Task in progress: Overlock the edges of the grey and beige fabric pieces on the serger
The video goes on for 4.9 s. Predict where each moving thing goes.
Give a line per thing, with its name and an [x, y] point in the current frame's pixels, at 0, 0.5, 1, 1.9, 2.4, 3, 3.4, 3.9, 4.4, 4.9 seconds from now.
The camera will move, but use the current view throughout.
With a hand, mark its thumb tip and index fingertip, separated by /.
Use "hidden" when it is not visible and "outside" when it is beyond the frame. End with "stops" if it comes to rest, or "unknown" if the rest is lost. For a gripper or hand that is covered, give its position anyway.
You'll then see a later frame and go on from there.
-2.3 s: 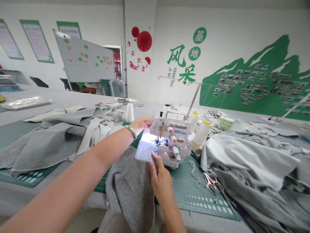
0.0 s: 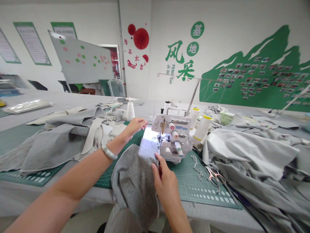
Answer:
left hand: [148, 122]/[149, 125] [164, 116]/[161, 118] [160, 118]/[158, 122] [153, 154]/[157, 149] [153, 154]/[158, 149] stops
right hand: [155, 165]/[155, 155] [155, 165]/[155, 155] [156, 166]/[155, 155] [154, 173]/[159, 157] [154, 176]/[154, 163] [154, 177]/[154, 163] [155, 176]/[154, 163] [156, 175]/[154, 164] [157, 175]/[154, 163] [154, 175]/[151, 163]

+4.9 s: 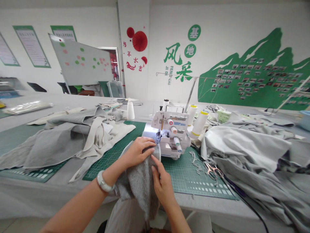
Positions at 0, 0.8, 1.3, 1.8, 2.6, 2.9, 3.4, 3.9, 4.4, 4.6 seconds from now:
grey fabric piece: [139, 178] [139, 176] [139, 175] [142, 175] [141, 173] [142, 172] [142, 170] [141, 166] stops
right hand: [154, 169]/[151, 157] [149, 172]/[147, 159] [151, 171]/[149, 159] [155, 170]/[150, 163] [154, 170]/[148, 164] stops

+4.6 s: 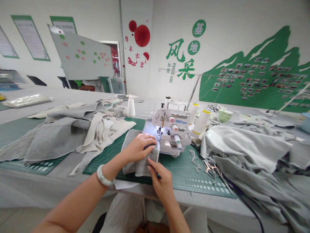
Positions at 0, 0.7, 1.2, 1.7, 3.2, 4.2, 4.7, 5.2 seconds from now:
grey fabric piece: [142, 162] [142, 160] [144, 158] [146, 157] [140, 153] [137, 157] [138, 159] [138, 160]
left hand: [154, 147]/[157, 146] [153, 147]/[157, 145] [152, 146]/[156, 144] [153, 149]/[157, 146] [145, 146]/[155, 146] [149, 142]/[155, 140] [152, 141]/[155, 139] [152, 140]/[152, 140]
right hand: [150, 168]/[146, 161] [151, 169]/[146, 162] [151, 168]/[146, 162] [152, 168]/[147, 160] [151, 168]/[148, 160] [157, 157]/[158, 148] [150, 155]/[152, 145] [151, 155]/[152, 145]

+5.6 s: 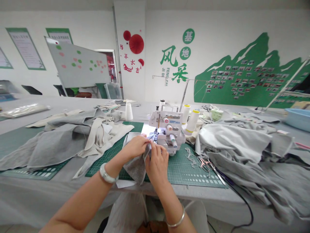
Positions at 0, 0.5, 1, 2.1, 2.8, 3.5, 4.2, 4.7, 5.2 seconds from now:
grey fabric piece: [137, 163] [136, 159] [138, 159] [139, 159] [138, 158] [141, 158] [139, 159] stops
rose-gold scissors: [204, 162] [204, 162] [204, 162] [204, 162] [204, 162] [204, 162] [213, 168] [223, 153] hidden
left hand: [147, 142]/[149, 147] [147, 134]/[148, 136] [161, 111]/[161, 115] [159, 117]/[161, 122] [159, 110]/[160, 113] [141, 140]/[142, 136] [139, 140]/[142, 137] [138, 142]/[141, 140] [138, 142]/[140, 141]
right hand: [150, 154]/[150, 142] [153, 155]/[149, 145] [154, 155]/[150, 145] [153, 154]/[150, 144] [153, 155]/[150, 144] [181, 158]/[181, 152] [220, 172]/[221, 174] [219, 157]/[223, 155] unknown

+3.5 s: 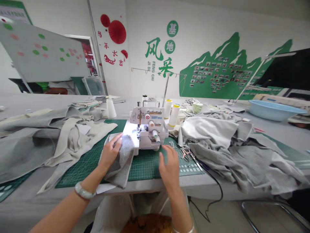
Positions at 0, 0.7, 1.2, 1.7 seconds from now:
grey fabric piece: [122, 159] [119, 160] [116, 159] [116, 161]
rose-gold scissors: [186, 153] [193, 157] [200, 143] hidden
left hand: [121, 139]/[123, 134] [119, 139]/[124, 136] [118, 141]/[122, 139] [118, 142]/[121, 140]
right hand: [163, 153]/[163, 147] [198, 161]/[198, 162] [196, 148]/[200, 146] unknown

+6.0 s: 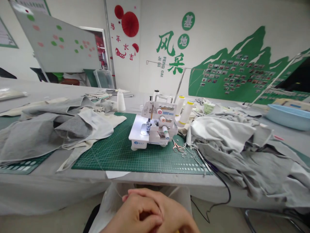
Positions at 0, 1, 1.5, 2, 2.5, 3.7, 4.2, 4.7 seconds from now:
light grey fabric piece: [221, 131] [221, 131] [220, 129] [218, 140] hidden hidden outside [94, 165]
left hand: [159, 222]/[165, 229] [183, 170]/[180, 173] [193, 167]/[189, 155] [200, 173]/[192, 160] [170, 182]/[170, 172] [139, 180]/[135, 185] [114, 210]/[115, 215] [66, 129]/[74, 126]
right hand: outside/[131, 192] [204, 140]/[205, 135] [211, 138]/[211, 134] unknown

